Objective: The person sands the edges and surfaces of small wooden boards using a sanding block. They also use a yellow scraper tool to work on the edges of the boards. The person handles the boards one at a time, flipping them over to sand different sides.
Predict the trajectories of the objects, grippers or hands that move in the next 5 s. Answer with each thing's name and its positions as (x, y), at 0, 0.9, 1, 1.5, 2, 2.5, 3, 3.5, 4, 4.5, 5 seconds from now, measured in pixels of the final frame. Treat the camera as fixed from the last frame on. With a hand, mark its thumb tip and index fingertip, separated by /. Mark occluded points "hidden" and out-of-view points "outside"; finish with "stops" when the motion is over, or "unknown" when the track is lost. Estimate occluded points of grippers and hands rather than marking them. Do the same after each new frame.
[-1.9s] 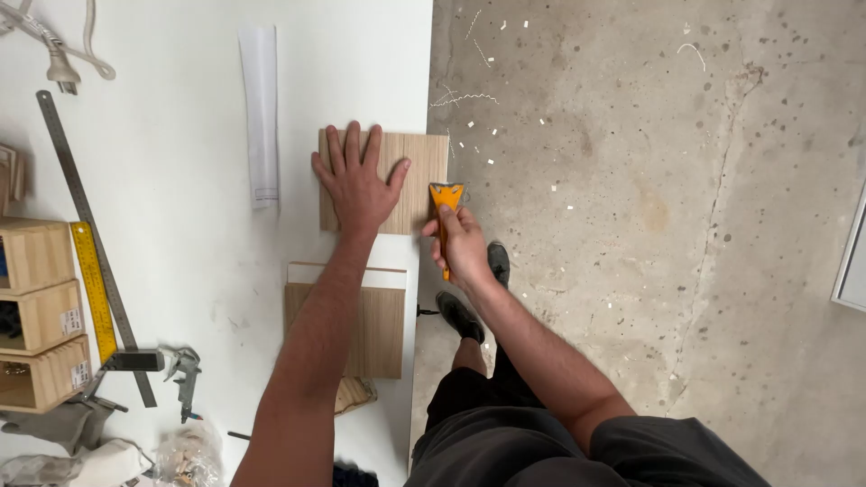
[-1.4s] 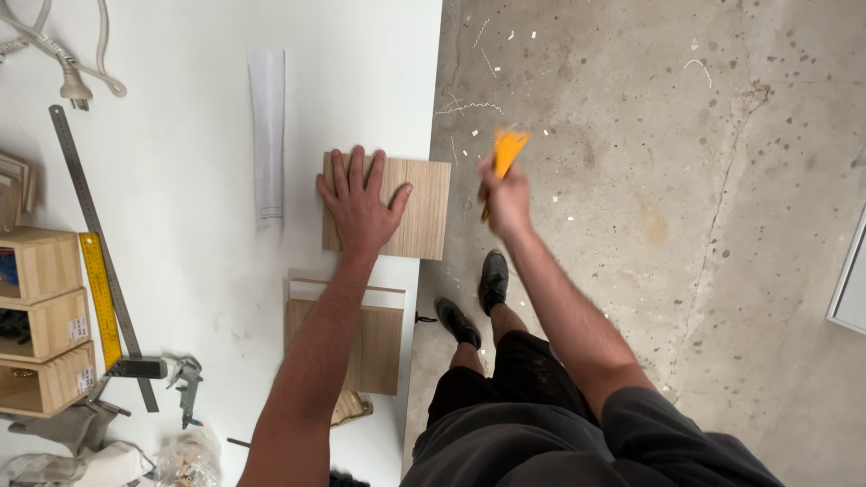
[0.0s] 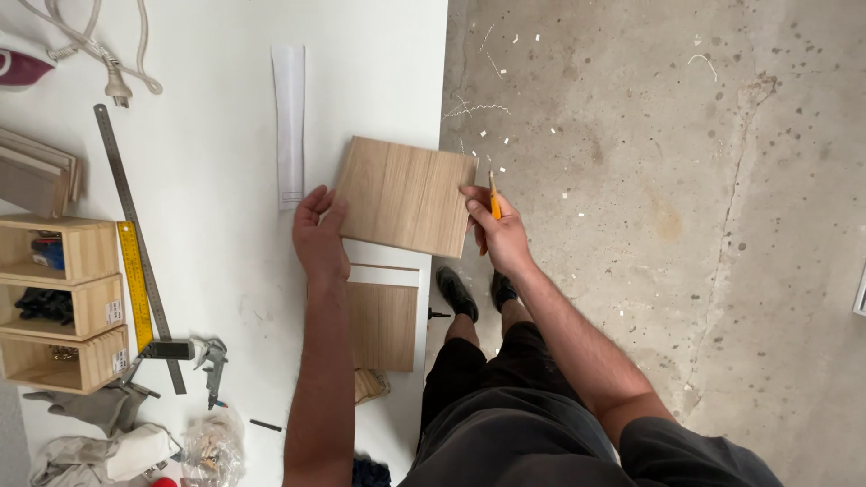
yellow scraper: (494, 207) (456, 271) (454, 270) (450, 265) (459, 263) (446, 268) (442, 267) (441, 265) (451, 198) (493, 182) (505, 208)
wood-grain board: (405, 196) (401, 190) (401, 191) (400, 189) (396, 188) (398, 191) (399, 189) (399, 187) (398, 187) (400, 59) (400, 59)
left hand: (342, 202)/(320, 191) (423, 150)/(400, 138) (423, 150)/(399, 140) (420, 148)/(402, 135) (506, 197)/(476, 141) (412, 152)/(390, 138) (412, 150)/(390, 140) (414, 151)/(391, 141) (415, 152)/(393, 140) (423, 152)/(418, 142) (410, 157)/(397, 169)
right hand: (472, 200)/(466, 187) (456, 270)/(445, 276) (454, 269)/(443, 274) (451, 268)/(439, 270) (460, 267)/(449, 268) (447, 270)/(435, 273) (443, 268)/(430, 269) (441, 264)/(430, 268) (453, 194)/(443, 200) (491, 182)/(485, 198) (479, 217)/(485, 217)

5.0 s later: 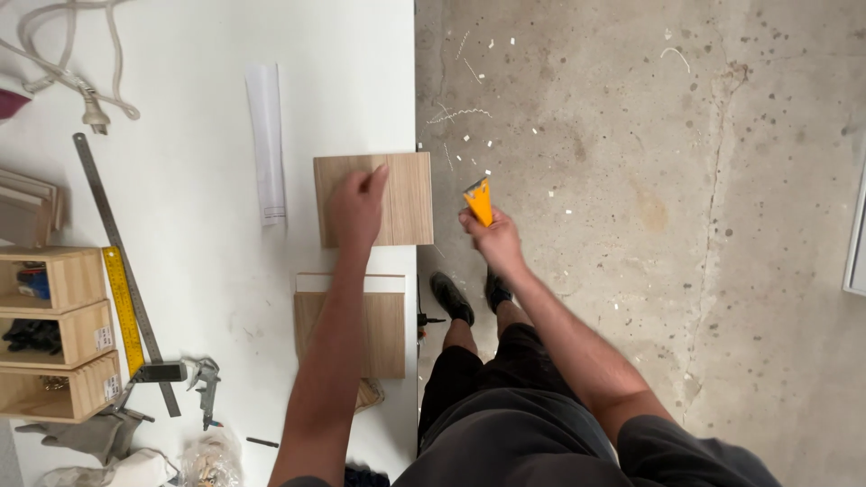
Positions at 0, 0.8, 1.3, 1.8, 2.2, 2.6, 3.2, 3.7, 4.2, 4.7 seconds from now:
yellow scraper: (483, 211) (442, 281) (430, 314) (441, 198) (360, 310) (375, 313) stops
wood-grain board: (363, 334) (363, 334) (353, 313) (375, 197) (381, 192) stops
wooden sanding block: (367, 394) (367, 394) (367, 394) (367, 394) (367, 394) (353, 384) (462, 227) (455, 201) (447, 196) (440, 152)
left hand: (386, 167)/(375, 180) (315, 274)/(287, 271) (334, 292)/(301, 295) (348, 188)/(320, 180) (318, 232)/(305, 222) (342, 206)/(330, 194) (411, 173)/(378, 143) stops
right hand: (459, 221)/(464, 222) (431, 292)/(425, 289) (409, 326)/(415, 319) (437, 205)/(439, 192) (355, 333)/(349, 319) (358, 402)/(340, 377) (453, 248)/(462, 225) (450, 217)/(453, 193) (442, 212)/(439, 200) (435, 174)/(429, 158)

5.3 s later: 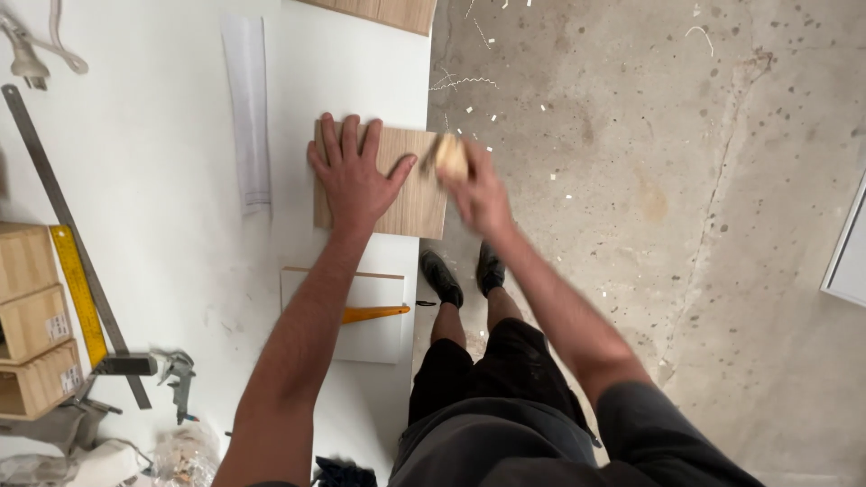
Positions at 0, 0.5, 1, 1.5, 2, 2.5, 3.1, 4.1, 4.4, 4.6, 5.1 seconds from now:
yellow scraper: (365, 313) (365, 313) (365, 313) (365, 313) (348, 320) (435, 276) (426, 266) (506, 172) (511, 229) (516, 248) (520, 239)
wooden sanding block: (448, 157) (443, 218) (446, 151) (412, 219) (384, 268) stops
left hand: (412, 155)/(377, 124) (413, 153)/(377, 122) (411, 156)/(376, 125) (404, 151)/(373, 124) (402, 146)/(375, 120) (402, 145)/(376, 120) (403, 146)/(376, 121) (405, 149)/(379, 117) (520, 210)/(514, 195) (538, 173)/(536, 182) (515, 208)/(510, 205)
right hand: (445, 245)/(438, 234) (437, 234)/(446, 209) (441, 174)/(436, 159) (404, 259)/(400, 242) (345, 317)/(349, 304) (435, 275)/(425, 267) (428, 260)/(416, 257) (507, 166)/(495, 166) (508, 224)/(496, 229) (514, 248)/(507, 256) (500, 238)/(503, 243)

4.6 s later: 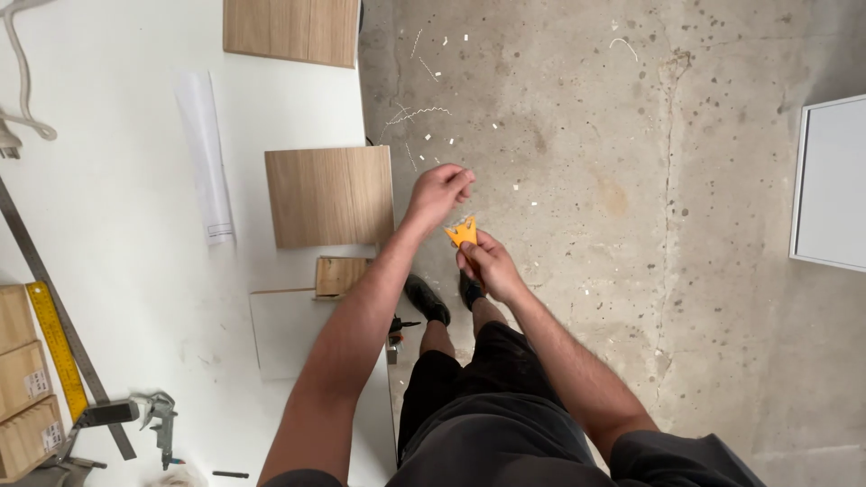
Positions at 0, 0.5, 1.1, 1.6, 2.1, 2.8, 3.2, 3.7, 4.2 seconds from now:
yellow scraper: (465, 242) (469, 235) (405, 189) (405, 189) (394, 264) (392, 266) (408, 190) (418, 191) (368, 274)
left hand: (472, 171)/(472, 180) (456, 205)/(452, 204) (267, 170)/(239, 174) (318, 161)/(259, 169) (318, 162)/(259, 169) (319, 162)/(262, 169) (317, 161)/(263, 170) (291, 207)/(263, 189) (279, 201)/(261, 192)
right hand: (462, 242)/(457, 250) (450, 235)/(454, 240) (381, 185)/(389, 191) (393, 180)/(392, 190) (392, 253)/(381, 262) (389, 254)/(381, 263) (394, 176)/(396, 186) (391, 195)/(395, 178) (358, 290)/(359, 269)

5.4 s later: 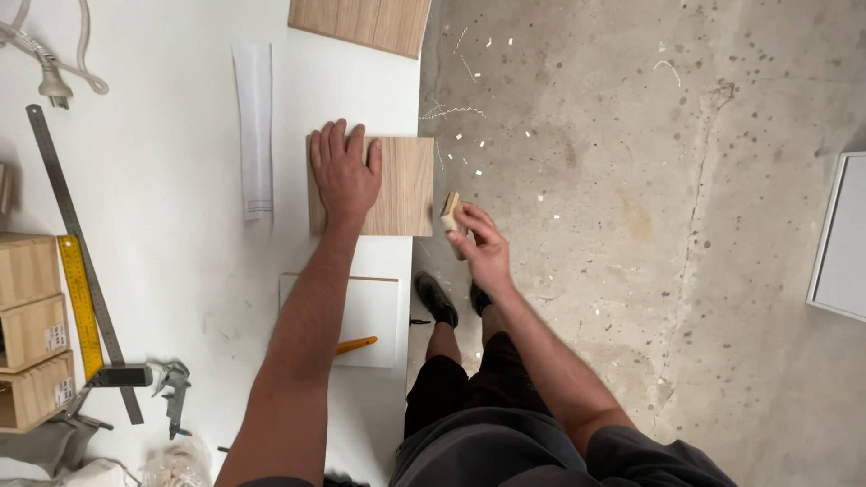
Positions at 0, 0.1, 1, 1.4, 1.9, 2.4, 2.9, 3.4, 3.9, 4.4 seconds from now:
wooden sanding block: (452, 212) (444, 221) (437, 212) (439, 166) (439, 171) (438, 155) (437, 203) (439, 212) (442, 145) (361, 284)
left hand: (377, 139)/(360, 128) (377, 139)/(361, 128) (391, 142)/(363, 131) (399, 149)/(365, 133) stops
right hand: (446, 238)/(455, 215) (438, 244)/(445, 223) (432, 234)/(433, 218) (432, 185)/(434, 168) (434, 195)/(436, 176) (434, 181)/(436, 163) (433, 225)/(431, 211) (434, 230)/(432, 219) (435, 163)/(435, 147) (325, 325)/(331, 316)

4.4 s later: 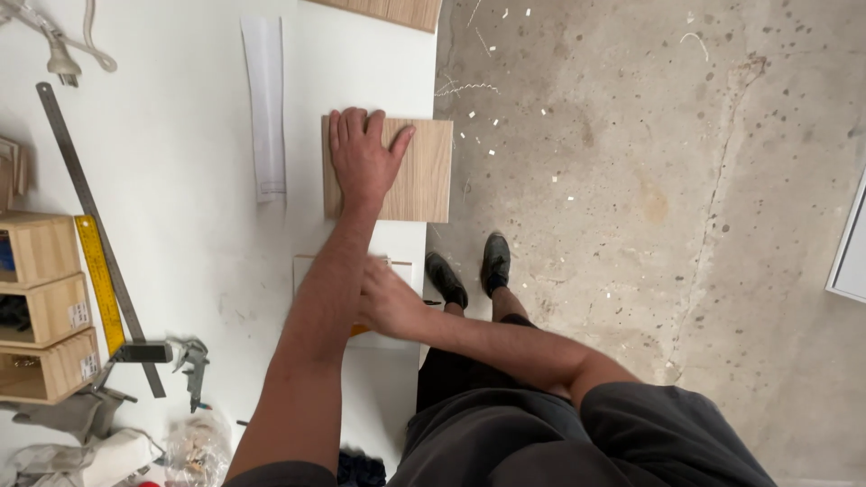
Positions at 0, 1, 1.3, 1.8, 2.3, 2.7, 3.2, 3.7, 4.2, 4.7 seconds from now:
yellow scraper: (359, 329) (425, 246) (426, 248) (444, 175) (504, 172) (535, 200) (475, 198) (466, 239) (453, 271) (343, 255)
wood-grain board: (387, 169) (387, 166) (387, 167) (388, 167) (391, 166) (391, 166) (391, 165) (385, 86) stops
wooden sanding block: (377, 269) (396, 283) stops
white board: (356, 308) (356, 308) (356, 308) (356, 308) (356, 308) (356, 308) (356, 308) (356, 308) (379, 266) (384, 225)
left hand: (413, 128)/(380, 115) (411, 126)/(380, 111) (413, 126)/(381, 112) (415, 125)/(382, 112) (442, 139)/(439, 129) (550, 134)/(537, 154) (385, 229)/(357, 182) (335, 234)/(295, 222) (378, 242)/(319, 230) (346, 145)/(338, 139)
right hand: (341, 308)/(347, 300) (420, 244)/(415, 241) (422, 243)/(418, 243) (441, 168)/(434, 169) (500, 179)/(492, 176) (530, 204)/(523, 203) (456, 198)/(455, 187) (450, 247)/(445, 243) (430, 273)/(432, 257) (347, 269)/(351, 250)

